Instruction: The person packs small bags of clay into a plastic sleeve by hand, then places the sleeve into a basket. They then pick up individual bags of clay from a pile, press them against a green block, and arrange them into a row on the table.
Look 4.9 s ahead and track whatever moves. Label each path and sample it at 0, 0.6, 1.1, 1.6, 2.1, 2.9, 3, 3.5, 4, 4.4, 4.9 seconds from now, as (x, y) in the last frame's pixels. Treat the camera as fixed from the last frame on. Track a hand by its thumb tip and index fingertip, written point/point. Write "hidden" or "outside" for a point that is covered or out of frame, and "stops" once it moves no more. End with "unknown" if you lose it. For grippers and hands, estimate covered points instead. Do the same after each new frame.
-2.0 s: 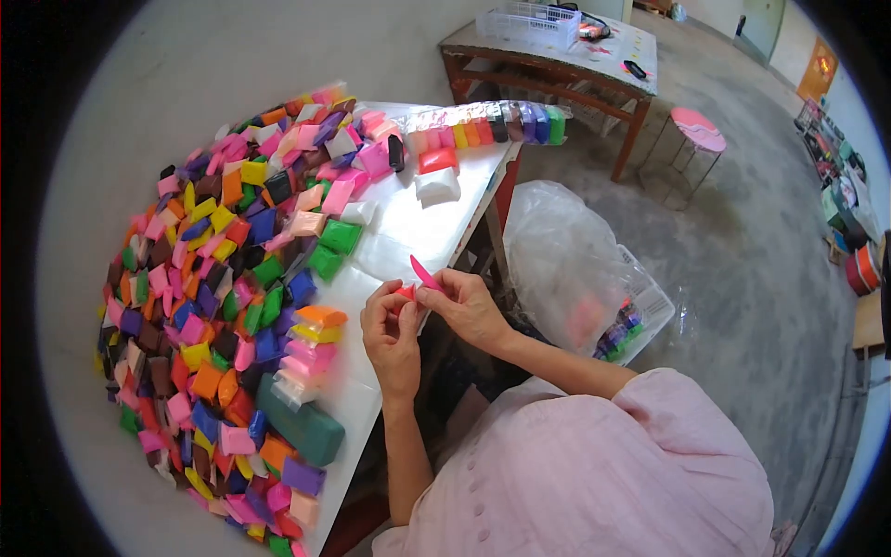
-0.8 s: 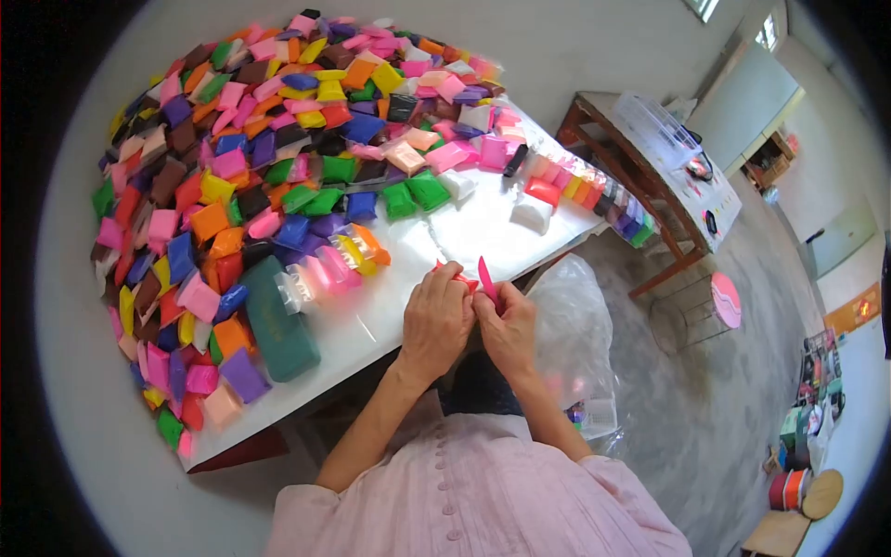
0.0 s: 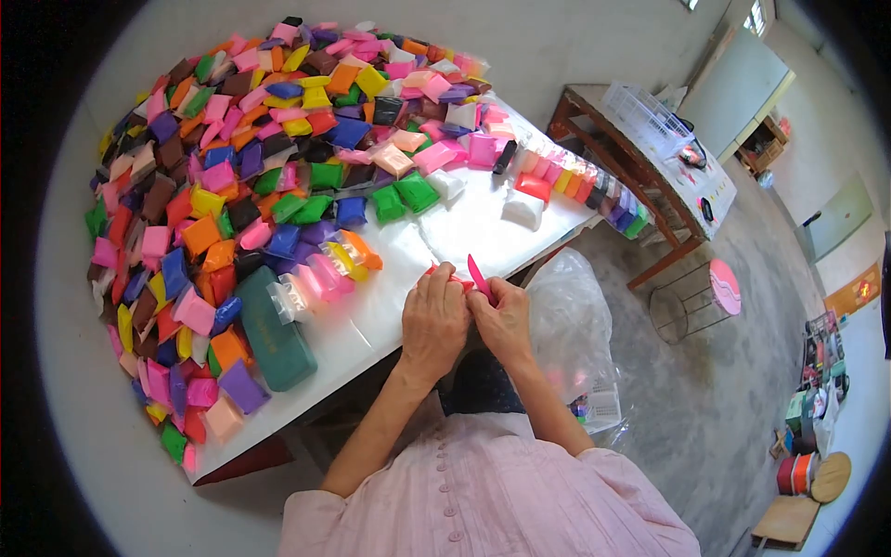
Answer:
pink plastic clay knife: (479, 278) (476, 275) (491, 294) (480, 289) (488, 289) (481, 281) (480, 280) (481, 284) (483, 284) (490, 284) (491, 269)
right hand: (472, 289)/(476, 299) (473, 284)/(480, 293) (500, 296)/(507, 309) (482, 299)/(489, 311) (490, 300)/(498, 308) (486, 297)/(492, 293) (485, 293)/(492, 293) (491, 291)/(499, 292) (486, 301)/(493, 300) (492, 293)/(501, 295) (478, 276)/(486, 273)

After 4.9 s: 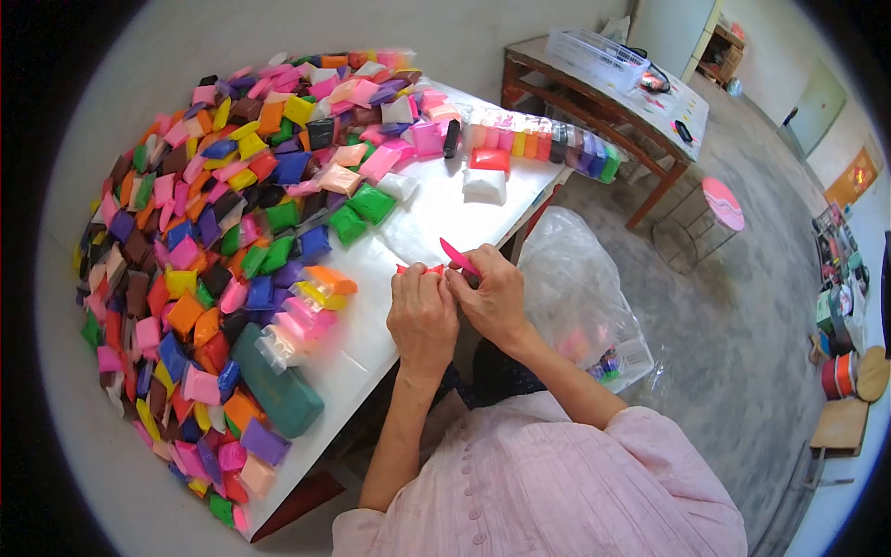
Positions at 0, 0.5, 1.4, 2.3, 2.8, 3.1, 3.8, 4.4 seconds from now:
red clay bag: (433, 270) (432, 270) (429, 270) (426, 274) (427, 281) (421, 285) stops
pink plastic clay knife: (462, 259) (460, 258) (468, 259) (458, 289) (448, 287) (442, 294) (436, 304) (441, 306)
left hand: (445, 281)/(437, 280) (444, 280)/(437, 280) (442, 280)/(436, 277) (432, 295)/(431, 281) (428, 305)/(428, 281) (417, 311)/(419, 280) stops
right hand: (451, 271)/(458, 265) (449, 269)/(460, 265) (470, 271)/(475, 262) (472, 299)/(469, 284) (461, 296)/(462, 283) (453, 299)/(453, 288) (447, 308)/(448, 298) (450, 311)/(447, 301)

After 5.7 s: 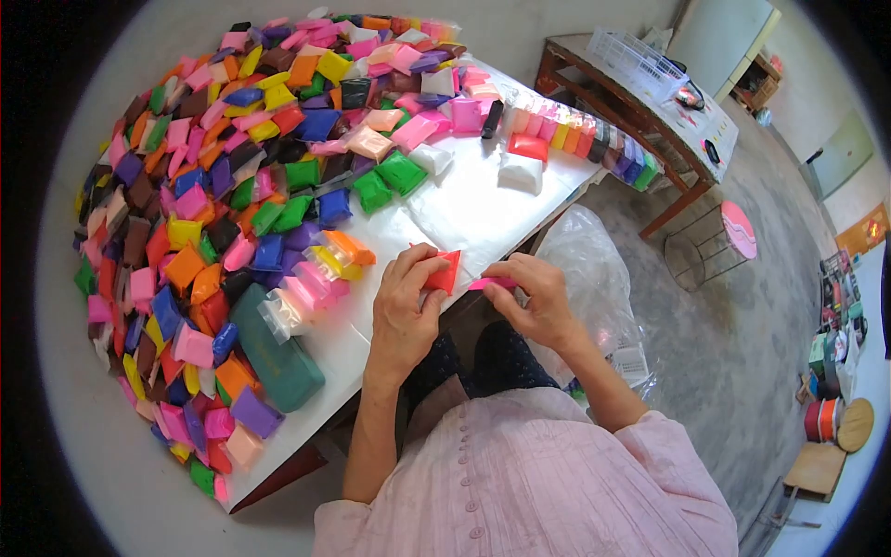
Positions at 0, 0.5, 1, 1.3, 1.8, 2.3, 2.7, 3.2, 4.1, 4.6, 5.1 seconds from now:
pink plastic clay knife: (490, 283) (482, 294) (476, 288) (469, 288) (461, 286) (484, 284) (474, 284) (484, 283) (479, 285) (458, 289) (487, 280)
right hand: (488, 291)/(488, 278) (481, 299)/(467, 279) (457, 297)/(460, 295) (448, 295)/(459, 292) (454, 291)/(460, 285) (466, 284)/(470, 284) (483, 284)/(492, 283) (475, 282)/(487, 278) (468, 287)/(482, 283) (465, 288)/(479, 280) (480, 283)/(494, 276)

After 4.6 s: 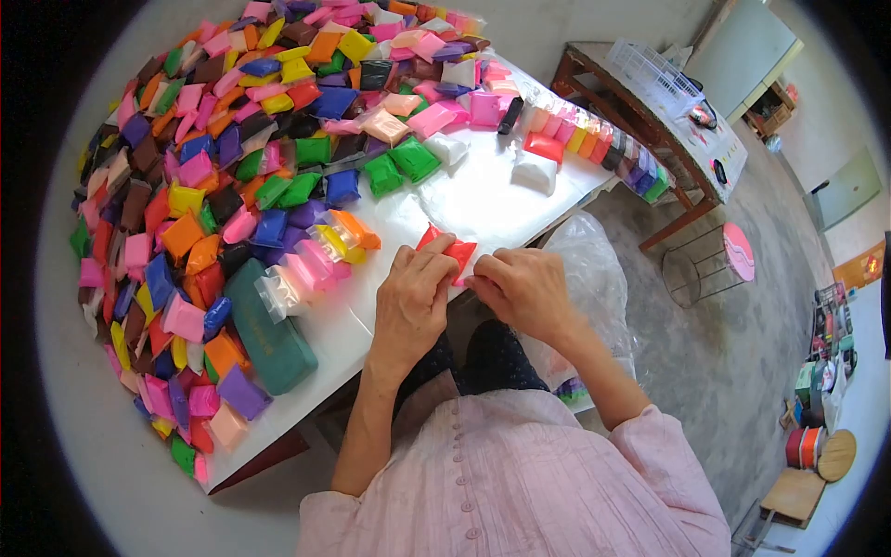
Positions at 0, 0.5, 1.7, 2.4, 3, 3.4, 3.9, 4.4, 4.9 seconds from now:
red clay bag: (455, 253) (455, 253) (454, 253) (452, 253) (453, 252) (452, 253) (450, 251) (453, 258) (437, 258)
pink plastic clay knife: (464, 283) (494, 276) (486, 279) (483, 285) (467, 311) (497, 331) (507, 213) (475, 156) (490, 174)
left hand: (447, 277)/(450, 267) (445, 278)/(450, 269) (444, 278)/(447, 266) (444, 279)/(447, 269) (444, 278)/(446, 272) (444, 280)/(447, 259) (447, 280)/(442, 238) (470, 292)/(444, 243) (442, 266)/(429, 245)
right hand: (471, 283)/(486, 276) (488, 278)/(502, 272) (470, 280)/(484, 275) (482, 288)/(494, 278) (471, 310)/(474, 297) (484, 331)/(490, 311) (504, 214)/(505, 229) (481, 183)/(484, 161) (452, 270)/(446, 240)

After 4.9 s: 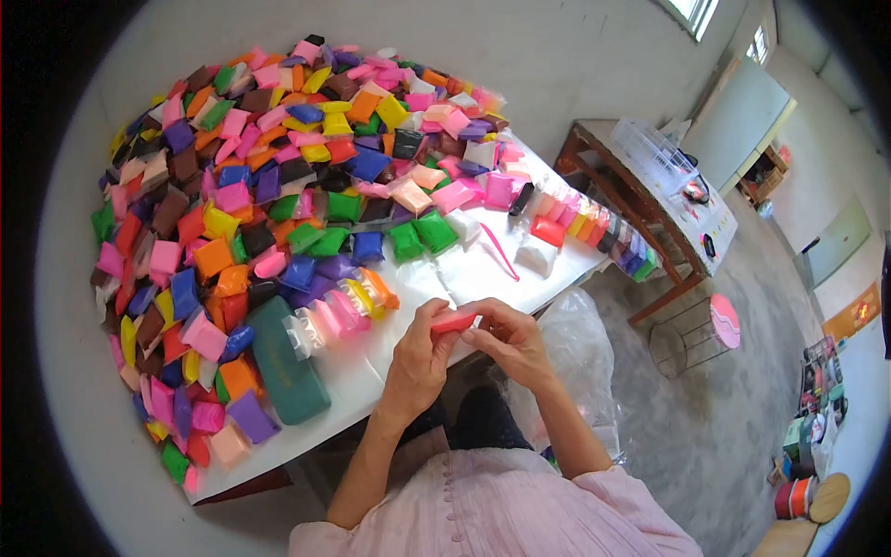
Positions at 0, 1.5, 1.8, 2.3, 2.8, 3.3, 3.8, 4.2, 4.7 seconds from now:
left hand: (456, 331)/(446, 311) (446, 324)/(429, 307) (453, 342)/(435, 320) (442, 356)/(437, 351) (438, 354)/(434, 353) (436, 352)/(435, 349) (431, 362)/(434, 353) (433, 358)/(432, 350) (435, 352)/(433, 342)
right hand: (464, 334)/(460, 308) (452, 300)/(455, 300) (460, 310)/(472, 292) (466, 356)/(476, 343) (470, 354)/(480, 348) (470, 347)/(480, 344) (469, 349)/(481, 345) (469, 350)/(478, 343) (432, 319)/(461, 303)

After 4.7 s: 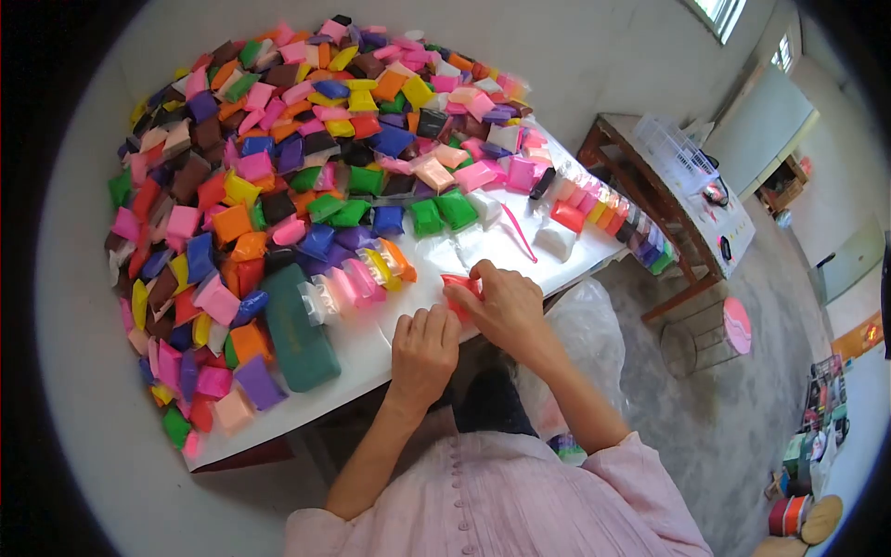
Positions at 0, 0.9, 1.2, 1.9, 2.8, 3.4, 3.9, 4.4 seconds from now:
red clay bag: (459, 292) (411, 245) stops
black clay bag: (543, 182) (543, 182) (543, 182) (543, 182) (549, 177) (516, 231) (492, 290) (492, 288)
left hand: (450, 326)/(449, 316) (433, 329)/(431, 322) (434, 330)/(432, 321) (432, 330)/(429, 321) (434, 329)/(430, 324) (432, 328)/(429, 321) (479, 320)/(471, 303) (480, 313)/(476, 313)
right hand: (449, 293)/(478, 280) (424, 265)/(413, 228) (423, 268)/(409, 231) (428, 267)/(409, 235) (509, 203)/(507, 182) (516, 235)/(522, 222) (509, 313)/(517, 291) (508, 313)/(516, 310)

